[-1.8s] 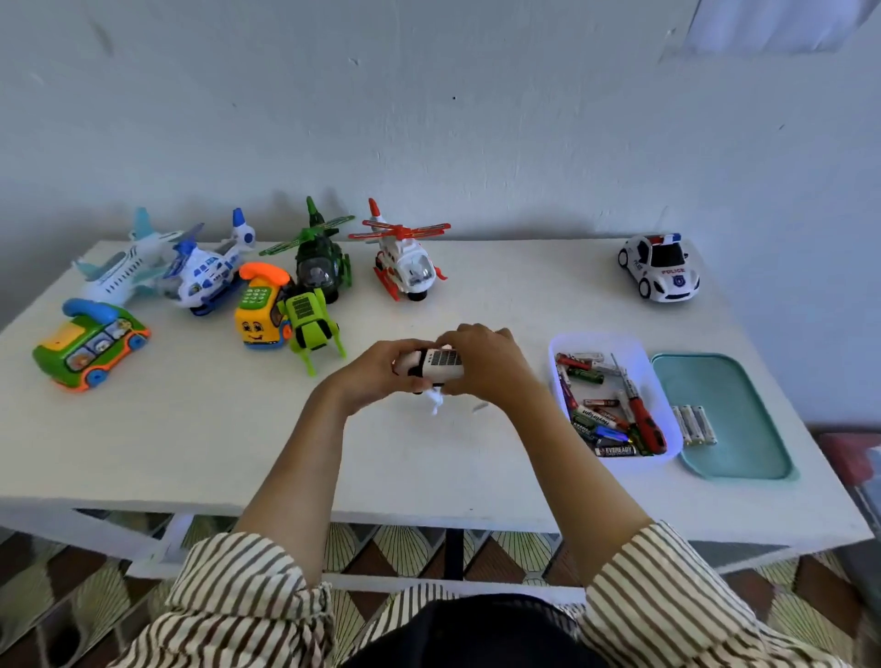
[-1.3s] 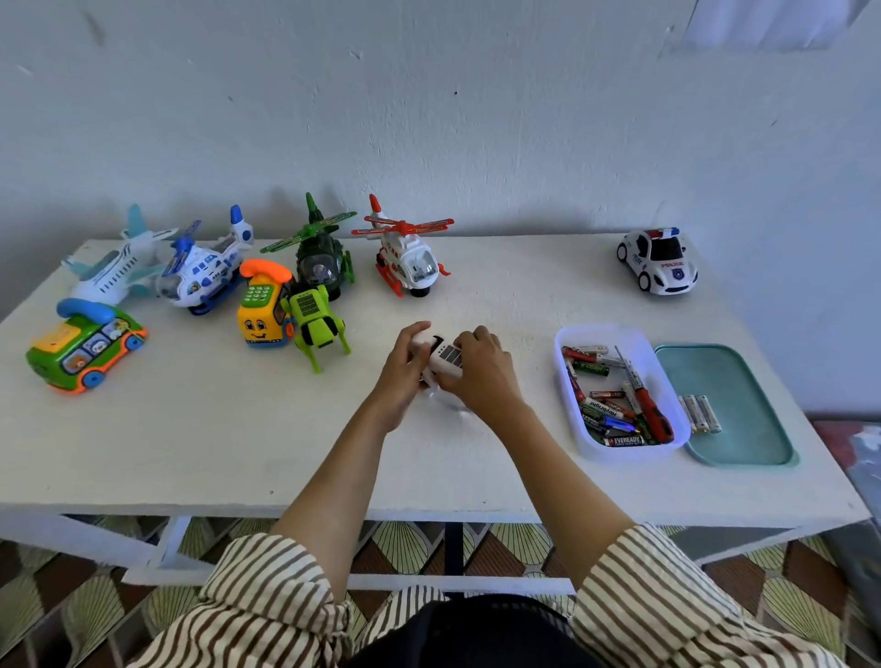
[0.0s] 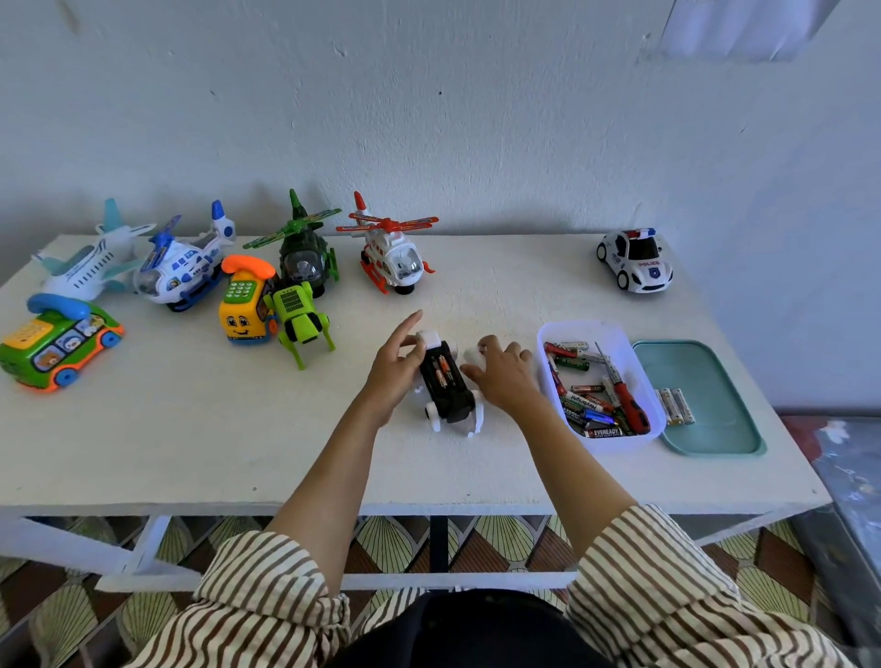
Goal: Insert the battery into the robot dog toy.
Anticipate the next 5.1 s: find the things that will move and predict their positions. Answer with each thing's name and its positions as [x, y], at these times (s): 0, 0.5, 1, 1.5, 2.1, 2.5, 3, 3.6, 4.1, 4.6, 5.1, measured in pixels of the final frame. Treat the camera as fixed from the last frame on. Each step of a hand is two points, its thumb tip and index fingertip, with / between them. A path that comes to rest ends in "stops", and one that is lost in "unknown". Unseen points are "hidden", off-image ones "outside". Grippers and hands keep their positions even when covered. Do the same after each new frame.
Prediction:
white robot dog toy: [447, 386] [450, 382] [473, 389] [478, 393] [479, 390] [478, 389] [477, 386] [475, 392] [471, 392] [474, 388] [478, 390]
white robot dog battery cover: [471, 361] hidden hidden hidden hidden [499, 373] stops
black and copper battery: [446, 369] [446, 369] hidden hidden [485, 357] [623, 322] [636, 346] [651, 373] stops
black and copper battery: [439, 375] [439, 375] [439, 375] [439, 375] [439, 375] [439, 375] [439, 375] hidden hidden [501, 332] [660, 364]
left hand: [423, 336]/[424, 310] [467, 409]/[428, 324] [497, 416]/[449, 333] [506, 419]/[461, 332] [502, 422]/[463, 337] [501, 419]/[463, 334] [498, 424]/[464, 333] [498, 427]/[461, 334] [486, 424]/[464, 332] [493, 421]/[464, 333] [498, 421]/[468, 332]
right hand: [464, 363]/[484, 348] [462, 345]/[458, 342] [474, 361]/[471, 354] [484, 406]/[481, 389] [477, 368]/[478, 356] [613, 314]/[608, 310] [657, 361]/[665, 347] [477, 381]/[463, 380] [482, 389]/[466, 386] [508, 350]/[504, 339] [675, 370]/[668, 379]

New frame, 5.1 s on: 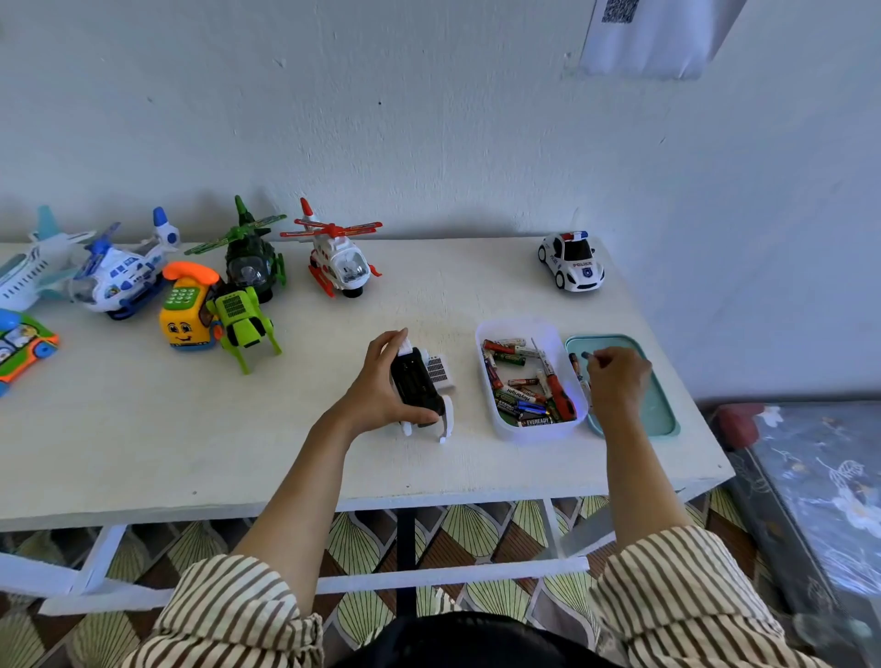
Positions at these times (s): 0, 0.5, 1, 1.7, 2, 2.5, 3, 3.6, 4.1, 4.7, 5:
black and copper battery: hidden hidden hidden [420, 351] [415, 363] [412, 372] stops
black and copper battery: hidden hidden hidden hidden hidden hidden hidden [518, 353] [472, 332] [410, 381] [409, 380]
right hand: [599, 361]/[595, 370] [555, 346]/[539, 340] [523, 376]/[508, 374] [414, 358]/[417, 346] [413, 367]/[418, 368] [475, 335]/[466, 332] [549, 383]/[525, 377] [517, 366]/[516, 360] [484, 338]/[485, 331] [416, 385]/[410, 378] [407, 385]/[408, 351]

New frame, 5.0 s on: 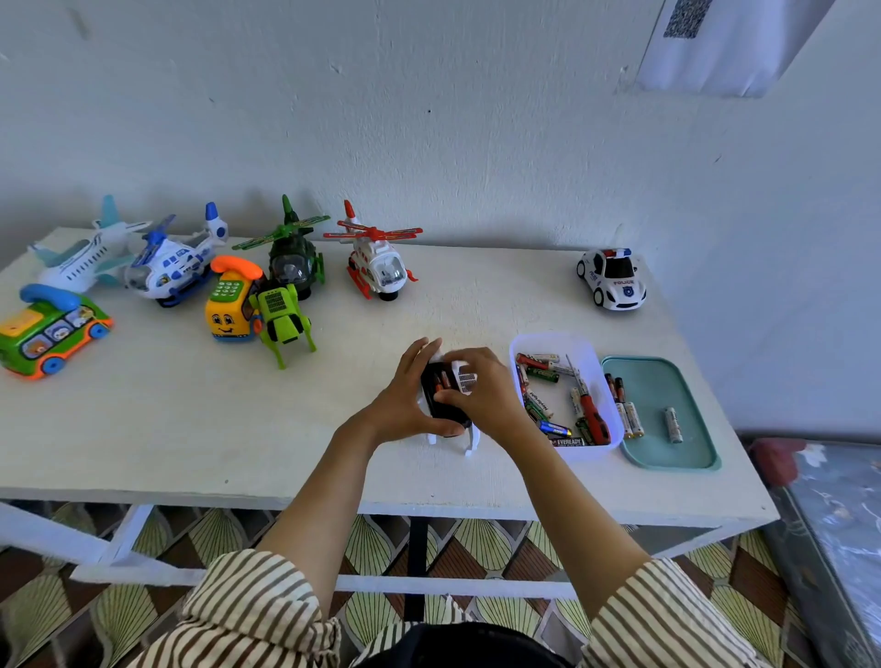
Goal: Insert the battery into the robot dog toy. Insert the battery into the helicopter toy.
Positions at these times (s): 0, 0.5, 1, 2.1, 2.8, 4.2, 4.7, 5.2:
white robot dog toy: [445, 397] [446, 397] [429, 392] [429, 393] [416, 356] [563, 269] stops
white robot dog battery cover: [467, 376] [467, 376] [468, 371] [424, 377] [415, 351] [565, 261] stops
black and copper battery: [440, 388] [431, 387] [422, 386] hidden hidden hidden hidden hidden
left hand: [460, 427]/[440, 338] [460, 428]/[440, 340] [439, 415]/[413, 329] [427, 375]/[421, 376] [417, 352]/[394, 328] [433, 339]/[428, 318] [432, 341]/[425, 318] [401, 262]/[363, 258]
right hand: [439, 393]/[442, 359] [444, 380]/[455, 359] [470, 396]/[459, 351] [425, 375]/[443, 355] [420, 358]/[430, 317] [558, 256]/[581, 247] [551, 253]/[572, 237] [455, 323]/[443, 300]

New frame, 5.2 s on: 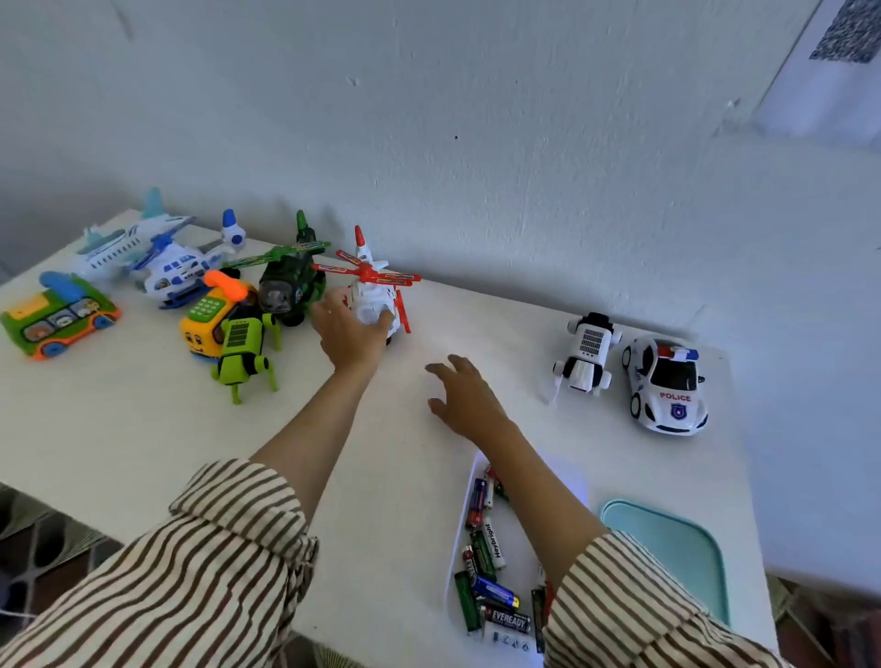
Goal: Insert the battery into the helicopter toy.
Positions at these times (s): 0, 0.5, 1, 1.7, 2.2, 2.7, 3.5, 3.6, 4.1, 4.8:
white and red toy helicopter: [374, 293] [356, 298] [318, 381] [357, 425] [350, 423] [345, 423] [344, 424] [348, 427] [352, 428] [384, 462]
green battery: hidden hidden hidden hidden hidden hidden hidden [346, 422] [357, 441] [372, 469]
left hand: [389, 311]/[348, 299] [350, 285]/[350, 294] [275, 388]/[306, 388] [363, 481]/[328, 369] [355, 478]/[325, 370] [359, 477]/[312, 374] [359, 477]/[323, 367] [360, 475]/[326, 368] [360, 485]/[323, 369] [395, 519]/[366, 407]
right hand: [433, 397]/[431, 363] [406, 375]/[412, 356] [292, 360]/[342, 346] [352, 415]/[380, 372] [338, 421]/[346, 389] [343, 407]/[347, 387] [355, 436]/[332, 414] [354, 447]/[328, 439] [349, 422]/[348, 394] [375, 464]/[376, 460]

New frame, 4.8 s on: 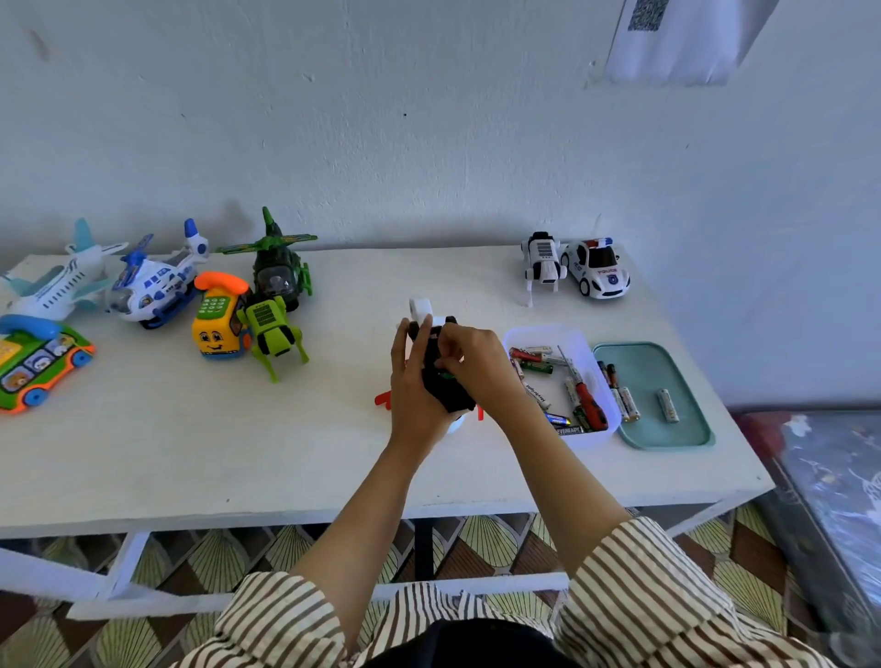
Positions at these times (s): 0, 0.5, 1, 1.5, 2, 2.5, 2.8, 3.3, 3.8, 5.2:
white and red toy helicopter: [439, 369] [453, 372] [471, 373] [470, 374] [475, 375] [476, 373] [474, 370] [449, 363] stops
red-handled screwdriver: [585, 398] [585, 398] [585, 398] [585, 398] [585, 398] [585, 398] [585, 398] [585, 398] hidden [484, 323]
green battery: [443, 364] [478, 361] [565, 373] [635, 383] stops
green battery: [429, 351] [429, 351] [429, 351] hidden hidden hidden [612, 345] [628, 363] [652, 389] [652, 389]
left hand: [471, 395]/[422, 321] [480, 393]/[432, 325] [495, 398]/[452, 323] [493, 401]/[456, 323] [495, 402]/[460, 320] [500, 401]/[461, 319] [498, 394]/[456, 317] [474, 390]/[433, 310] [472, 389]/[428, 312] [476, 380]/[426, 311]
right hand: [446, 357]/[447, 353] [472, 349]/[481, 356] [627, 383]/[622, 395] [486, 371]/[473, 369] [470, 364]/[460, 367] [527, 332]/[517, 342] [629, 357]/[630, 355] [606, 356]/[600, 358] [580, 395]/[571, 387] [470, 324]/[477, 319]

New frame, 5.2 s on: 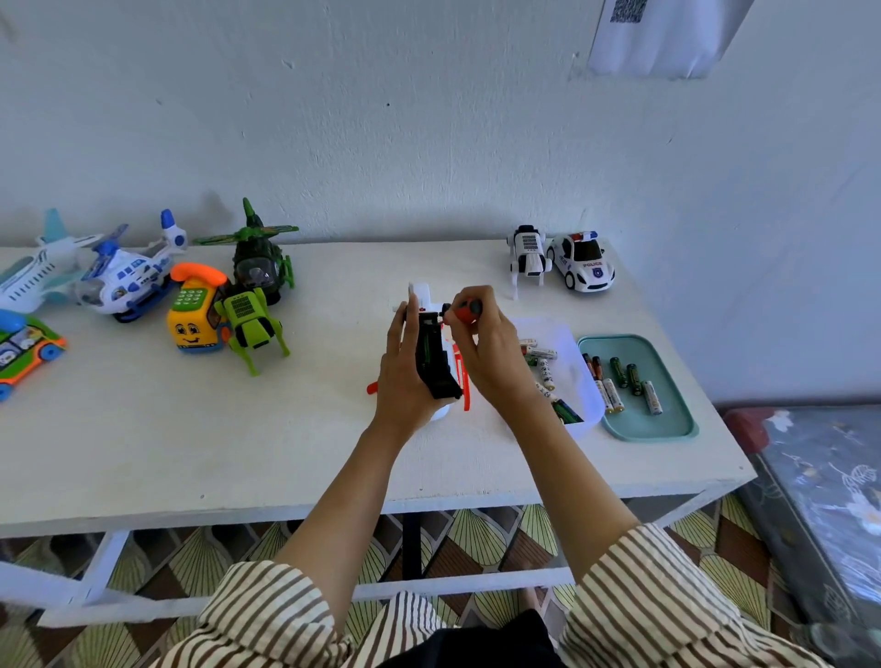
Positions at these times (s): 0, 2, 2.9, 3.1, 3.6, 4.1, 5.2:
green battery: [428, 347] [429, 342] [607, 363] stops
silver-white battery: hidden hidden hidden hidden hidden [498, 327] [436, 350]
left hand: [459, 371]/[407, 300] [464, 377]/[403, 299] [468, 377]/[427, 293] [469, 380]/[427, 294] stops
right hand: [450, 311]/[458, 307] [432, 348]/[437, 342] [617, 373]/[601, 356] [609, 347]/[596, 336] [565, 379]/[554, 370] [502, 326]/[509, 325] [432, 326]/[451, 308]

